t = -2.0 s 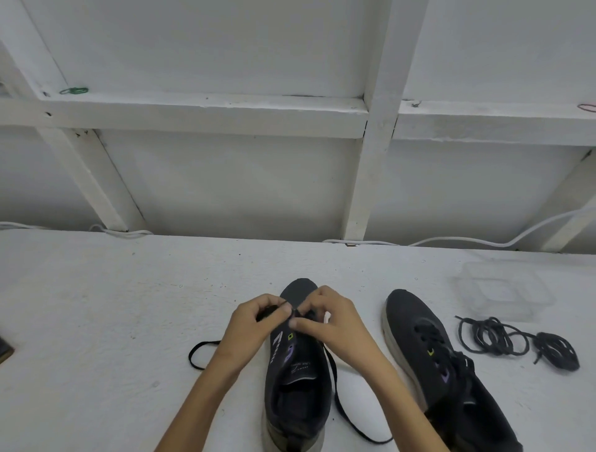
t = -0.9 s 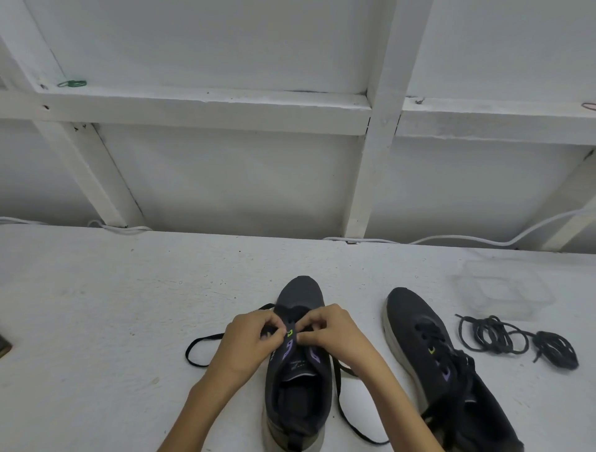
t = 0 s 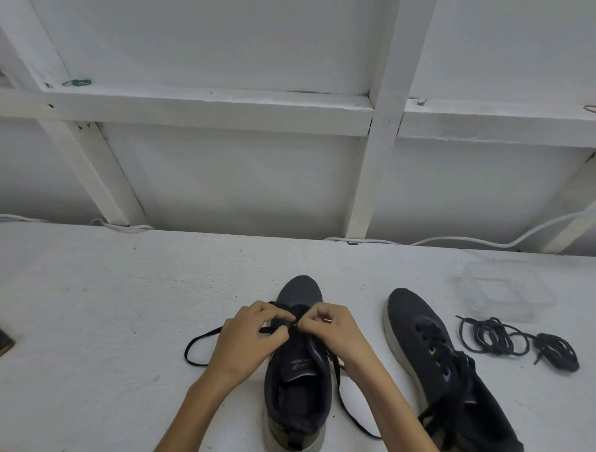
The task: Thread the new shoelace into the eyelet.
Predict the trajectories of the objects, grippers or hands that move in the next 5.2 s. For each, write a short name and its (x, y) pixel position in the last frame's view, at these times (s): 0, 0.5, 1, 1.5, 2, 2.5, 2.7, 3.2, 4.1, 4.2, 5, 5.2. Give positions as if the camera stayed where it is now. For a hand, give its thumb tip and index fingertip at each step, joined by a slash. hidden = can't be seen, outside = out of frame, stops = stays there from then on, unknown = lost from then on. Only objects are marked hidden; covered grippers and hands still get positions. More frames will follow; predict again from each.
flat black shoelace: (297, 323) (299, 312) (302, 312) (302, 307) (302, 309) (306, 269) (307, 261) (308, 299) (310, 289) (309, 288) (308, 239) (309, 241)
left hand: (285, 327)/(298, 318) (299, 320)/(302, 321) (298, 309)/(304, 307) (303, 303)/(311, 300) (315, 315)/(318, 300) (316, 322)/(317, 312) (315, 317)/(317, 310) (322, 318)/(322, 303) (323, 304)/(324, 294) (328, 321)/(322, 300) (324, 325)/(315, 301) (320, 314)/(309, 305)
right hand: (300, 328)/(302, 332) (304, 286)/(302, 290) (324, 325)/(317, 320) (303, 291)/(299, 282) (298, 294)/(302, 294) (310, 205)/(313, 207) (318, 189)/(317, 188) (300, 275)/(309, 286) (304, 275)/(312, 283) (304, 272)/(313, 281) (314, 175)/(314, 181) (319, 182)/(316, 189)

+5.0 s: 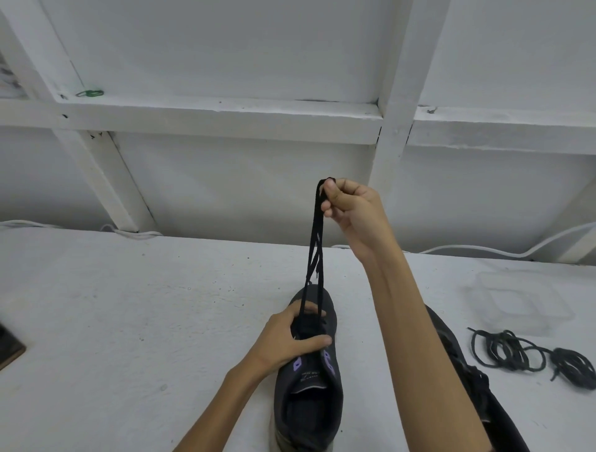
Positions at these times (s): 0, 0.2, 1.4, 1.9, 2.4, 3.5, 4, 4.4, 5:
flat black shoelace: (316, 250) (317, 251) (310, 347) (309, 345) (312, 344) (317, 345) (318, 345) (306, 331) (301, 341)
left hand: (332, 337)/(323, 311) (328, 326)/(317, 317) (196, 385)/(210, 337) (283, 284)/(294, 267) (271, 283)/(277, 280) (322, 353)/(321, 349) (317, 352)/(318, 355) (294, 330)/(305, 328) (288, 348)/(296, 347)
right hand: (323, 185)/(322, 191) (328, 192)/(325, 199) (377, 417)/(381, 414) (324, 269)/(334, 264) (333, 294)/(327, 285) (331, 347)/(322, 348) (324, 344)/(323, 338) (304, 330)/(306, 329) (295, 350)/(294, 354)

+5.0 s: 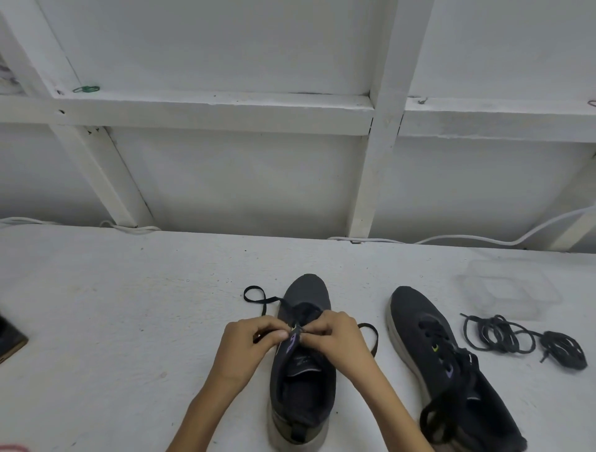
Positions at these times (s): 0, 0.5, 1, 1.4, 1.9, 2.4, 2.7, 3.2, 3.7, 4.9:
flat black shoelace: (297, 326) (298, 327) (304, 327) (304, 321) (306, 320) (303, 320) (305, 322) (310, 261) (314, 315) (311, 283)
left hand: (285, 333)/(292, 332) (291, 338)/(296, 322) (304, 337)/(308, 328) (301, 332)/(302, 326) (309, 320)/(302, 337) (312, 327)/(315, 309) (324, 332)/(320, 314) (320, 325)/(320, 314) (318, 317)/(324, 315) (328, 303)/(326, 280)
right hand: (291, 335)/(290, 339) (291, 335)/(289, 332) (294, 337)/(300, 343) (314, 316)/(307, 321) (313, 317)/(307, 304) (304, 316)/(299, 316) (309, 312)/(304, 311) (315, 185)/(316, 180) (299, 301)/(309, 307) (304, 269)/(314, 278)

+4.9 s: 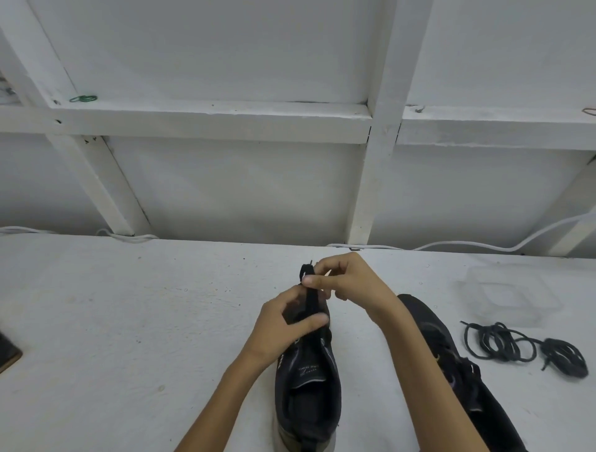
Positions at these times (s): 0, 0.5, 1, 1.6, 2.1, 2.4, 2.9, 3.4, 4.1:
flat black shoelace: (311, 294) (316, 265) (309, 263) (304, 334) (306, 347) (306, 347) (305, 343) (318, 348) (325, 358)
left hand: (328, 314)/(326, 290) (333, 343)/(326, 314) (333, 327)/(320, 312) (247, 319)/(245, 310) (199, 409)/(229, 355) (229, 333)/(229, 310) (223, 300)/(230, 300) (302, 339)/(307, 343) (324, 360)/(327, 359)
right hand: (304, 279)/(313, 288) (315, 225)/(319, 233) (306, 221)/(308, 227) (370, 326)/(360, 295) (381, 409)/(372, 365) (357, 341)/(352, 309) (348, 295)/(345, 298) (347, 322)/(340, 320) (336, 353)/(332, 358)

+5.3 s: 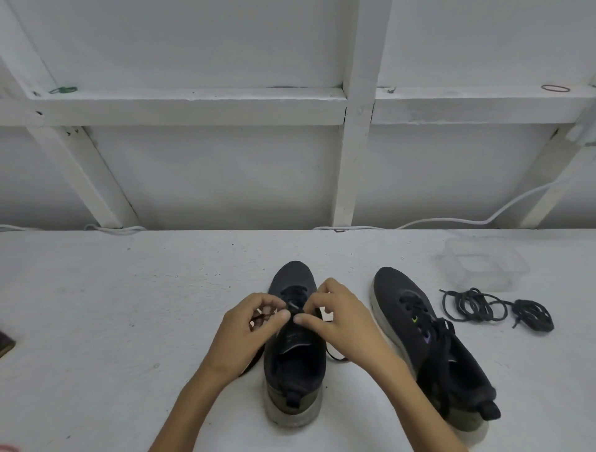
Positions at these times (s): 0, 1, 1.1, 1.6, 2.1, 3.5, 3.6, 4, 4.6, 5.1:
flat black shoelace: (294, 312) (285, 319) (286, 319) (287, 319) (285, 321) (295, 317) (294, 315) (291, 315) (295, 286) (289, 282)
left hand: (285, 310)/(286, 308) (273, 325)/(282, 325) (274, 324)/(282, 324) (280, 324)/(283, 317) (282, 324)/(279, 319) (291, 317)/(295, 314) (290, 315)/(294, 313) (297, 321)/(297, 311) (311, 327)/(307, 315) (317, 315)/(318, 308)
right hand: (294, 312)/(301, 315) (284, 324)/(280, 321) (285, 326)/(280, 321) (288, 326)/(282, 321) (281, 331)/(280, 327) (294, 326)/(286, 310) (292, 321)/(287, 309) (295, 319)/(290, 314) (292, 249)/(290, 244) (282, 239)/(280, 235)

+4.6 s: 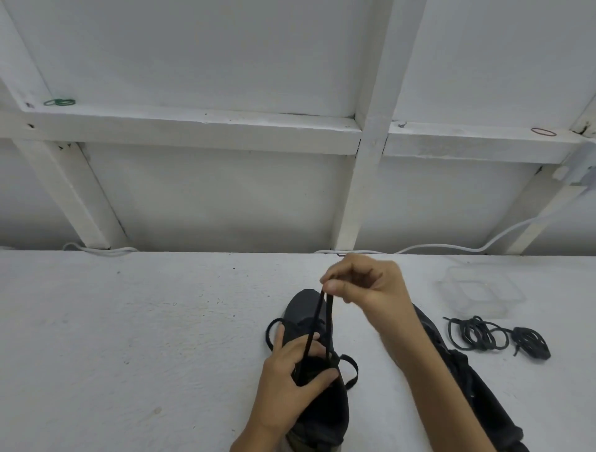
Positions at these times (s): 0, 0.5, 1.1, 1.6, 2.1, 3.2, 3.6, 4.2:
flat black shoelace: (321, 324) (315, 320) (315, 311) (315, 334) (323, 287) (317, 311) (316, 298) (320, 350)
left hand: (338, 367)/(330, 353) (341, 353)/(342, 346) (338, 343)/(343, 345) (337, 343)/(339, 345) (337, 338)/(340, 346) (342, 365)/(326, 315) (340, 360)/(322, 317) (219, 334)/(208, 296)
right hand: (322, 287)/(323, 284) (311, 276)/(312, 274) (324, 253)/(329, 236) (307, 315)/(316, 319) (324, 224)/(326, 228) (312, 303)/(315, 291) (313, 300)/(323, 281) (391, 315)/(366, 296)

